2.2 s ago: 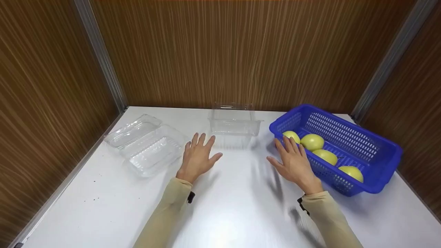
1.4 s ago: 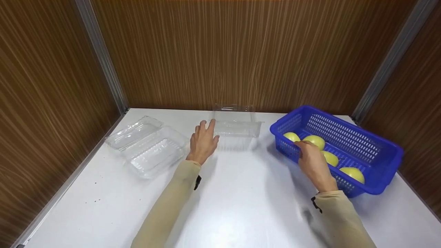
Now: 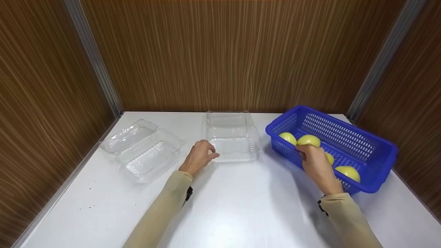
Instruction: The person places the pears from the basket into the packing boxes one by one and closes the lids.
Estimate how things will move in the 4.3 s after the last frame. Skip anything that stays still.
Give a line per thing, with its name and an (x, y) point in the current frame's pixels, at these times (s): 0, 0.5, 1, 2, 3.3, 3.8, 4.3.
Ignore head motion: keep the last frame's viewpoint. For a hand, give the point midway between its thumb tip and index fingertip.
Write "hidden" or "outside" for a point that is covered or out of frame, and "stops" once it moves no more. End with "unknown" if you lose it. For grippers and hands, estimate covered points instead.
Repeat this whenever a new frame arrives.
clear plastic clamshell box: (231, 138) (233, 143) (235, 152) (238, 158) stops
yellow pear: (347, 174) (347, 174) (347, 174) hidden hidden (343, 166) (347, 148)
left hand: (221, 152) (221, 160) (220, 168) (217, 173) (220, 175) stops
right hand: (302, 149) (303, 150) (310, 153) (341, 165) unknown

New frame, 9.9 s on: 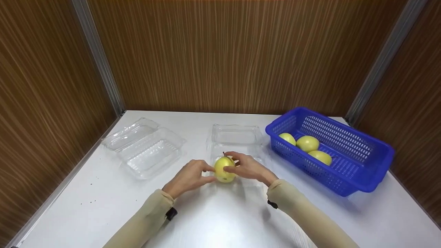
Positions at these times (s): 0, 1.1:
right hand: (227, 160) (256, 151)

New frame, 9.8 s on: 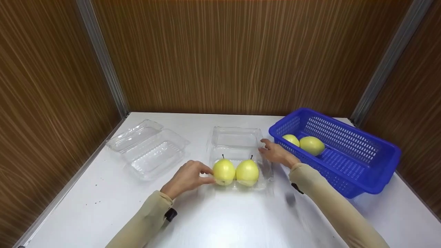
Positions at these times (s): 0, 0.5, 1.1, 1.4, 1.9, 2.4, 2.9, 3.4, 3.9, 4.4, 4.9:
left hand: (219, 177) (221, 176) (219, 177) (219, 177) (218, 178) (219, 177) (216, 175) (217, 175) (214, 169) (216, 166) (217, 166)
right hand: (264, 143) (263, 142) (267, 134) (267, 134) (267, 134) (261, 140) (269, 145) (275, 148) (273, 153) (276, 158) (276, 168)

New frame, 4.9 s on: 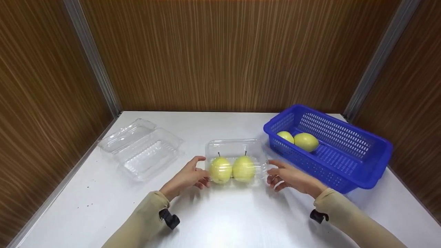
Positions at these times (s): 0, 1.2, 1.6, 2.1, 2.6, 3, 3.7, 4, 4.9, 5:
clear plastic clamshell box: (236, 163) (236, 161) (236, 160) (236, 160) (236, 160) (236, 160) (234, 152) (233, 147) (230, 134) (230, 133)
yellow pear: (220, 170) (221, 168) (222, 167) (221, 167) (221, 167) (222, 167) (220, 158) (220, 153) (218, 139) (217, 138)
yellow pear: (243, 169) (245, 168) (245, 167) (245, 167) (244, 167) (245, 167) (241, 158) (241, 152) (237, 138) (236, 138)
left hand: (212, 164) (212, 163) (212, 163) (214, 167) (215, 173) (215, 172) (214, 162) (215, 156) (214, 139) (214, 139)
right hand: (271, 165) (271, 166) (270, 166) (271, 166) (271, 167) (270, 167) (267, 156) (266, 151) (262, 139) (262, 139)

